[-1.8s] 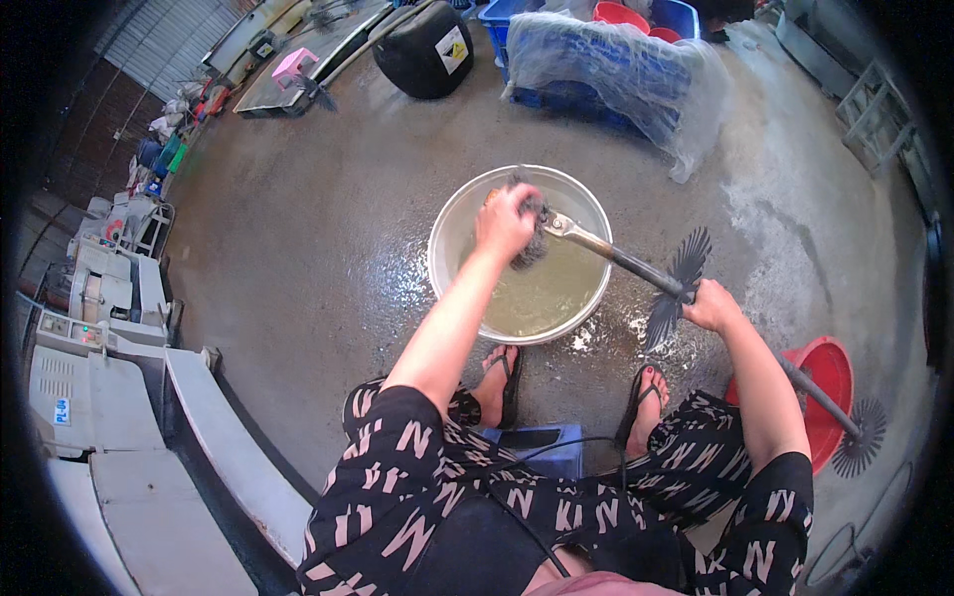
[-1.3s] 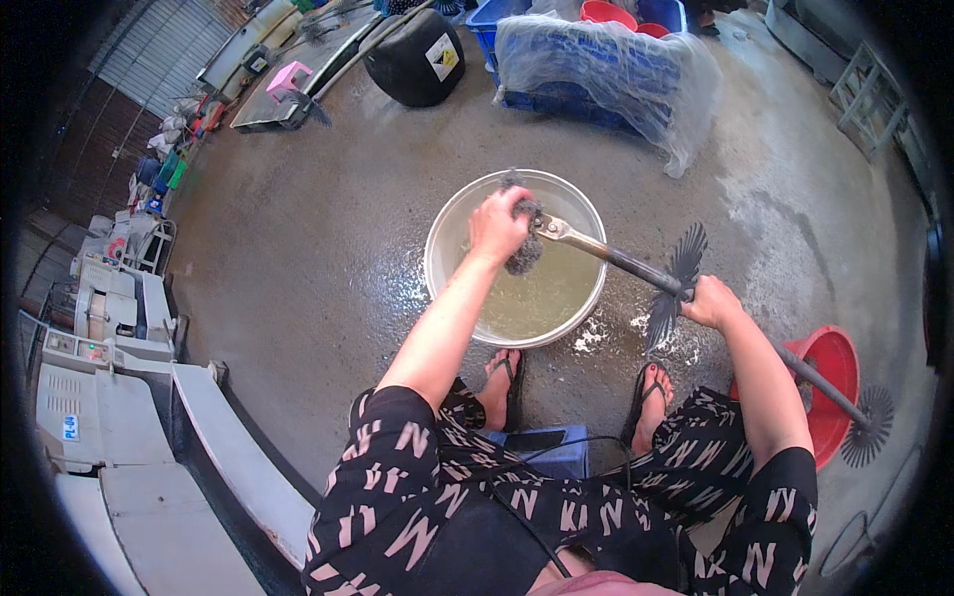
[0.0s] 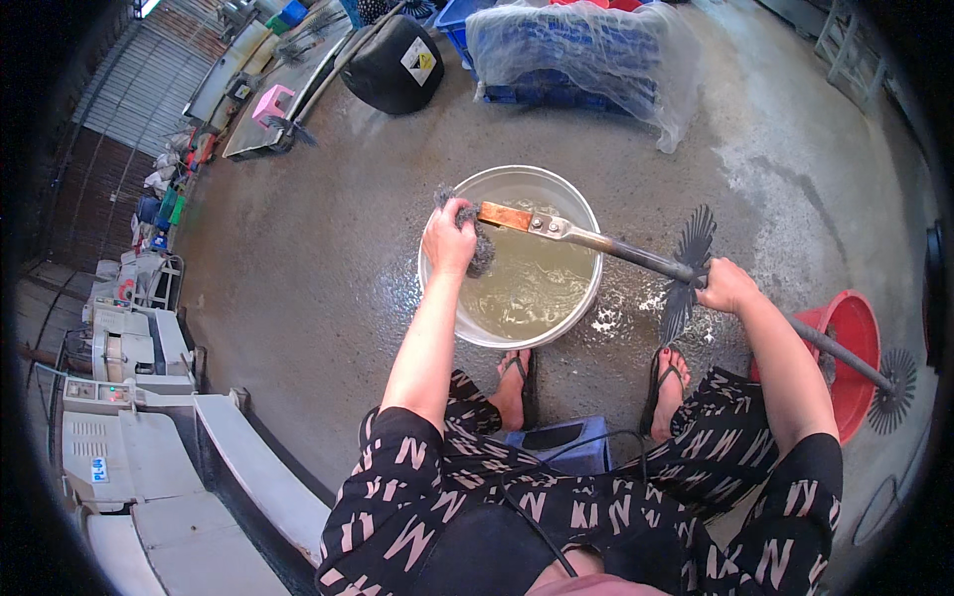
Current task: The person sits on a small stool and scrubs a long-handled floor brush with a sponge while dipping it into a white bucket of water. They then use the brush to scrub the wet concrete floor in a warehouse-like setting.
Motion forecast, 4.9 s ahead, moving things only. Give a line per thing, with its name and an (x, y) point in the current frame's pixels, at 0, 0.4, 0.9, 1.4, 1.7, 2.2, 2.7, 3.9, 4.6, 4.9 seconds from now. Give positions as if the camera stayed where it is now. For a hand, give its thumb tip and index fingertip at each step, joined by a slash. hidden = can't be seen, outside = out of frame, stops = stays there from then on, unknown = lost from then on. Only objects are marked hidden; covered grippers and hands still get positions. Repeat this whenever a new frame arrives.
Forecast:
metal rod with two spiked discs and copper hook: (753, 304) (752, 304) (750, 305) (762, 309) (774, 315) (766, 306) stops
grey steel wool scrubber: (471, 238) (473, 227) (485, 222) (479, 249) (502, 299) (523, 218) (515, 239) (489, 288) (547, 225) (562, 241)
left hand: (463, 218)/(463, 203) (480, 208)/(478, 193) (491, 206)/(490, 191) (473, 230)/(466, 220) (508, 288)/(513, 279) (527, 219)/(533, 201) (518, 238)/(516, 219) (492, 277)/(494, 260) (548, 217)/(551, 201) (563, 231)/(564, 215)
right hand: (694, 298)/(708, 287) (698, 298)/(711, 288) (689, 296)/(704, 287) (709, 297)/(720, 281) (706, 273)/(709, 293) (710, 261)/(718, 286) (710, 263)/(717, 282) (710, 263)/(714, 282) (708, 247)/(710, 269) (704, 247)/(711, 260)

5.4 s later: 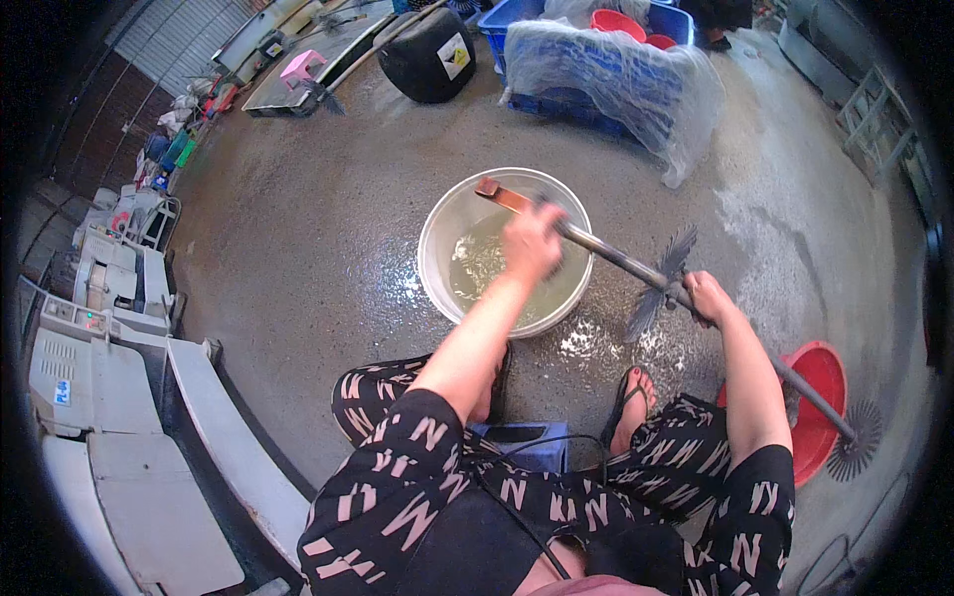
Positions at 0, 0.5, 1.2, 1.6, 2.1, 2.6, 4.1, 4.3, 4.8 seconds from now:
grey steel wool scrubber: (547, 238) (528, 239) (552, 270) (497, 272) (521, 202) (532, 212) (561, 233) (529, 212) (557, 230)
left hand: (554, 233)/(564, 220) (534, 235)/(532, 219) (565, 253)/(570, 236) (504, 259)/(513, 249) (513, 201)/(526, 186) (505, 191)/(516, 176) (550, 211)/(558, 205) (531, 202)/(536, 195) (542, 203)/(551, 200)
right hand: (686, 275)/(686, 296) (677, 302)/(692, 292) stops

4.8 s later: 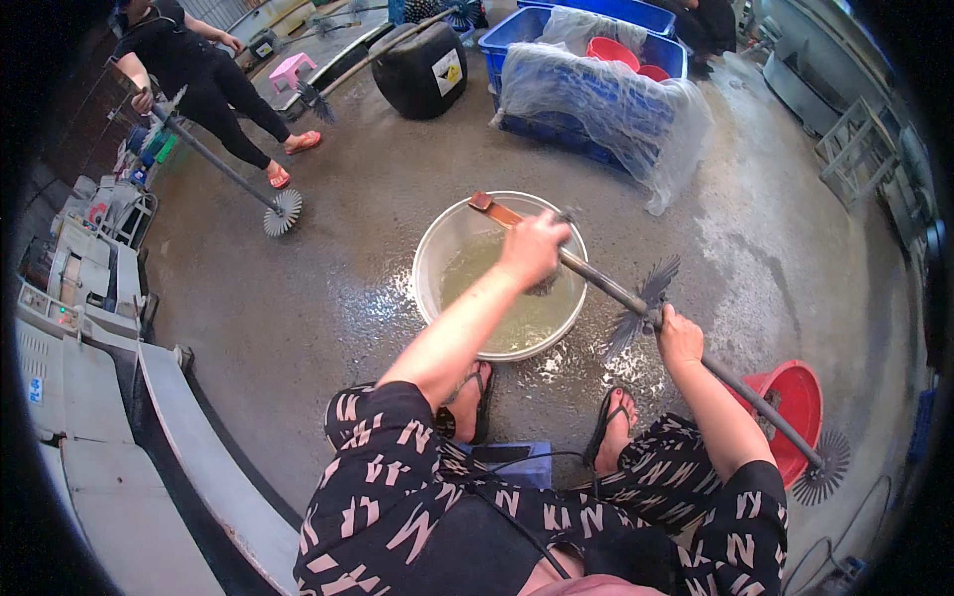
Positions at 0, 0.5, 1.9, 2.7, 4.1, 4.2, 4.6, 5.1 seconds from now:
metal rod with two spiked discs and copper hook: (708, 362) (703, 360) (707, 359) (860, 137) outside outside outside outside
grey steel wool scrubber: (549, 256) (517, 242) (479, 319) hidden hidden hidden hidden hidden
left hand: (534, 229)/(544, 226) (522, 218)/(528, 213) (486, 318)/(497, 300) (350, 289)/(348, 264) (338, 293)/(333, 273) (344, 292)/(339, 271) (352, 292)/(349, 269) (349, 253)/(340, 231)
right hand: (664, 322)/(666, 318) (663, 320)/(664, 318) (660, 322)/(665, 313) (816, 104)/(813, 73) unknown

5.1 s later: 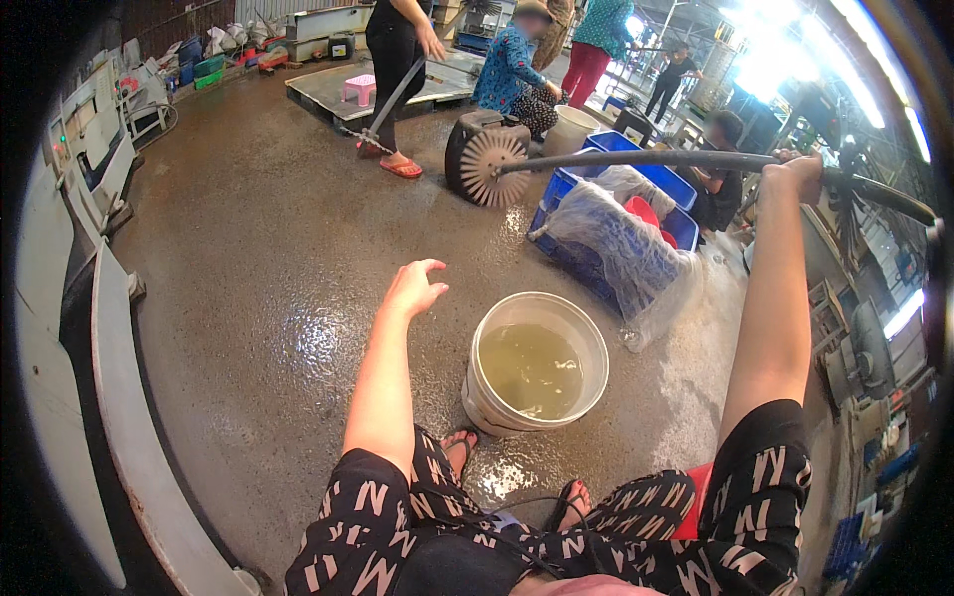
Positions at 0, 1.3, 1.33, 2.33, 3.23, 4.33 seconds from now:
metal rod with two spiked discs and copper hook: (723, 159) (636, 201) (636, 202) (620, 231) (580, 230) (554, 216)
left hand: (448, 291)/(443, 268) (448, 276)/(442, 251) (448, 276)/(443, 251) (455, 285)/(452, 266) (443, 281)/(429, 262) (414, 277)/(399, 277)
right hand: (812, 145)/(810, 161) (720, 168)/(712, 174) (720, 169)/(711, 176) (707, 204)/(700, 215) (672, 179)/(663, 196) (628, 165)/(625, 175)

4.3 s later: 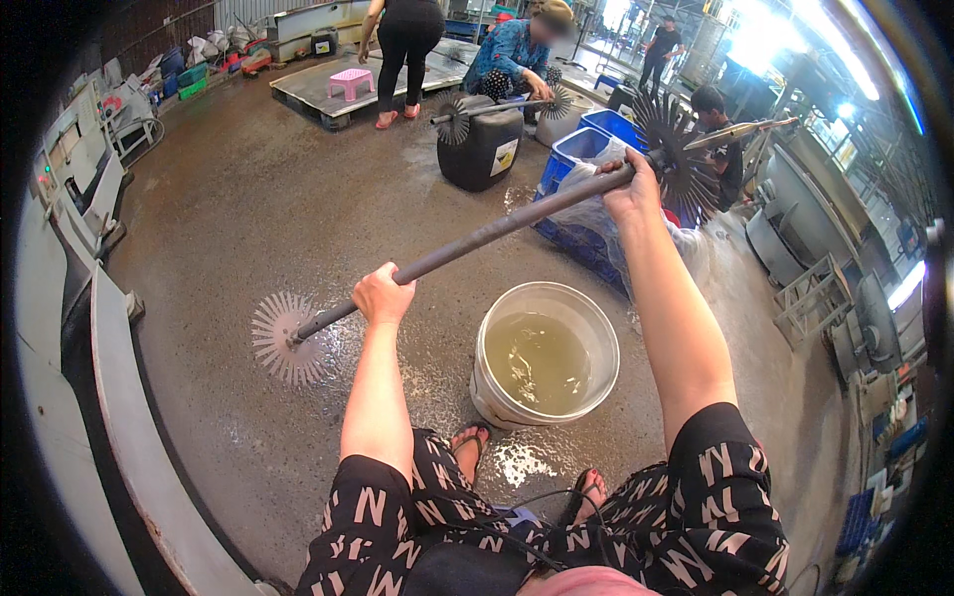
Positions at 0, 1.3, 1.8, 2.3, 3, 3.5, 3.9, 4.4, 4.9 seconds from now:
metal rod with two spiked discs and copper hook: (552, 204) (517, 181) (517, 189) (507, 171) (432, 168) (399, 139) (307, 93) stops
metal rod with two spiked discs and copper hook: hidden hidden hidden (282, 5) (282, 5) (282, 5) (137, 137) (203, 153) (455, 71)
left hand: (410, 276)/(396, 277) (397, 268)/(381, 270) (402, 272)/(380, 276) (392, 272)/(378, 276) (367, 270)/(352, 263) (386, 221)/(343, 199) (180, 123)/(122, 152) (209, 77)/(190, 104) (552, 25)/(521, 27)
right hand: (626, 147)/(624, 157) (585, 132)/(581, 139) (593, 138)/(585, 147) (562, 126)/(562, 130) (515, 87)/(525, 74) (486, 100)/(491, 84) (673, 125)/(664, 110) (683, 184)/(672, 159) (575, 14)/(599, 1)

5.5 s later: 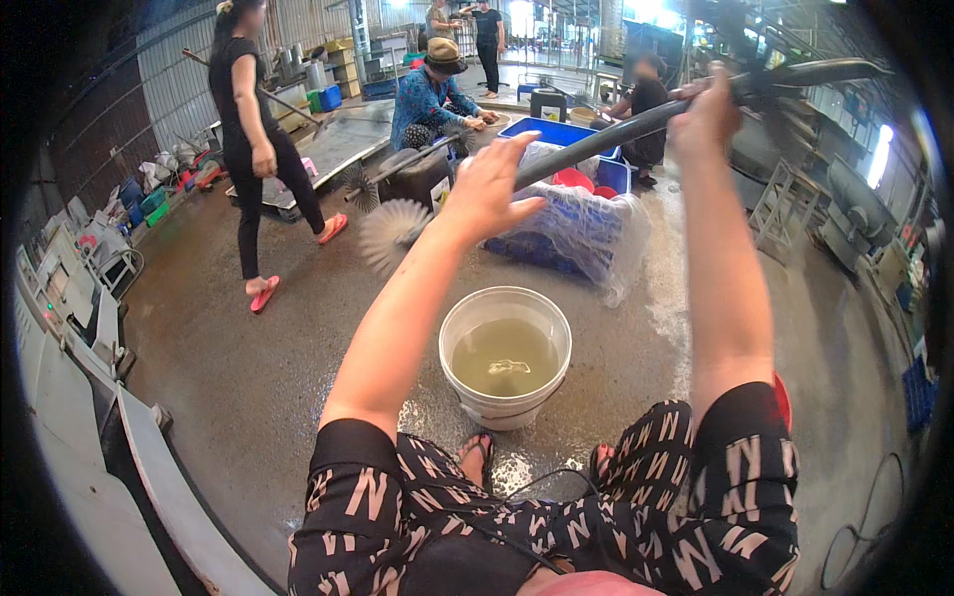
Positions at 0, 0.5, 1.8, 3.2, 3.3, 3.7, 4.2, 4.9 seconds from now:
metal rod with two spiked discs and copper hook: (634, 127) (819, 131) (687, 373) (677, 381) (679, 383) (680, 380) (682, 378) (685, 389)
grey steel wool scrubber: hidden hidden hidden (530, 342) (546, 332) (554, 332) (550, 327) (610, 351)
left hand: (540, 203)/(534, 136) (513, 296)/(504, 254) (494, 383)/(493, 368) (521, 359)/(524, 330) (542, 350)/(540, 321) (563, 338)/(552, 328) (562, 335)/(551, 323) (613, 356)/(602, 344)
right hand: (714, 63)/(710, 80) (823, 30)/(827, 55) (652, 367)/(654, 359) (641, 369)/(641, 368) (642, 370)/(642, 368) (641, 373)/(639, 369) (636, 373)/(640, 366) (639, 394)/(649, 387)

